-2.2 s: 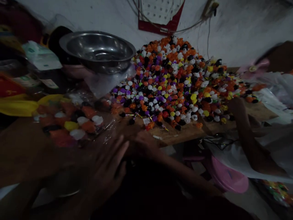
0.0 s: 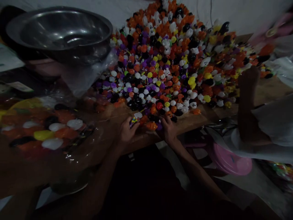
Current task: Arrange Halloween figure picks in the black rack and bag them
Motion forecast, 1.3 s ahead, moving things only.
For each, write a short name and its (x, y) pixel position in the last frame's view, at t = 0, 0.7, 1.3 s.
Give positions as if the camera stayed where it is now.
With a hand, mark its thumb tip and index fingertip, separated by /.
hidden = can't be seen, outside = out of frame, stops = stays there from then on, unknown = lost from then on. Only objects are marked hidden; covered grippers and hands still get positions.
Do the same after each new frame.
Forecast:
orange pumpkin pick: (152, 126) (161, 123) (157, 124)
small bunch of Halloween picks with striped stems: (136, 120) (140, 113) (138, 115)
left hand: (138, 124)/(135, 120) (149, 116)/(146, 116) (146, 120)/(145, 120)
right hand: (157, 126)/(158, 118) (156, 125)/(154, 118) (153, 128)/(151, 122)

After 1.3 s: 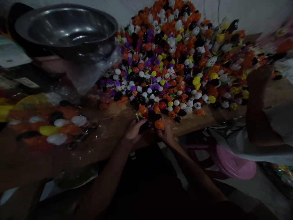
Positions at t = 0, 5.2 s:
clear bag of racked Halloween picks: (50, 125) (61, 128)
left hand: (148, 119)/(148, 119) (59, 152)/(62, 159)
right hand: (156, 128)/(153, 121) (93, 137)/(92, 139)

